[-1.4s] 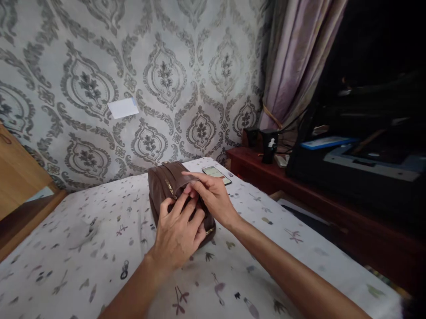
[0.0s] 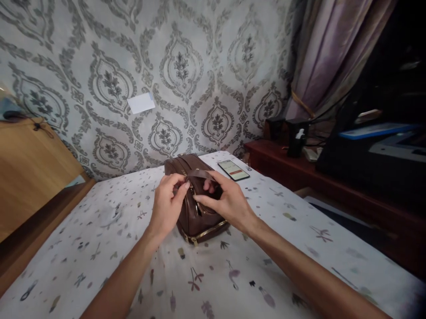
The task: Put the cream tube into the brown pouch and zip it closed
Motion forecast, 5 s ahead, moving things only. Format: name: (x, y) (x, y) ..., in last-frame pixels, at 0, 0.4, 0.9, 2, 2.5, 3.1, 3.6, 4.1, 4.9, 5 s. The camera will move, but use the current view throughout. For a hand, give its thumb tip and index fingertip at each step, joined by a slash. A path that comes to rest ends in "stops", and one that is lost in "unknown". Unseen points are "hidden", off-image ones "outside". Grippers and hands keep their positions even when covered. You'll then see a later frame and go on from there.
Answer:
left hand: (186, 182)/(189, 187) (186, 183)/(188, 189) (185, 184)/(189, 184) (193, 191)/(197, 196) (195, 193)/(197, 196) (196, 201)/(200, 205) (196, 206)/(201, 207) (196, 205)/(198, 207) stops
right hand: (196, 194)/(199, 181) (196, 195)/(199, 191) (197, 194)/(195, 191) (201, 196)/(188, 180) (201, 204)/(187, 181) (202, 204)/(187, 183) (205, 206)/(189, 187) (212, 211)/(194, 193) (204, 215)/(215, 214) (203, 215)/(215, 215)

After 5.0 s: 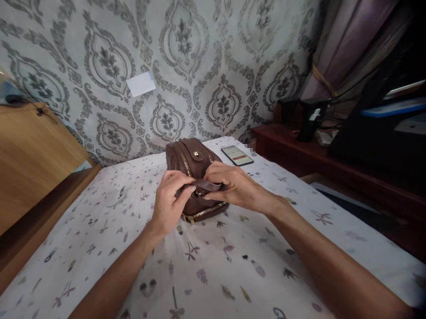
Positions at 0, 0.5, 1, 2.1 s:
brown leather pouch: (197, 178) (197, 178) (197, 178) (206, 180)
left hand: (192, 185)/(197, 186) (191, 187)/(195, 188) (196, 204)/(204, 203) (211, 186)/(213, 171)
right hand: (200, 195)/(213, 195) (198, 189)/(211, 194) (200, 189)/(208, 195) (213, 161)/(209, 157)

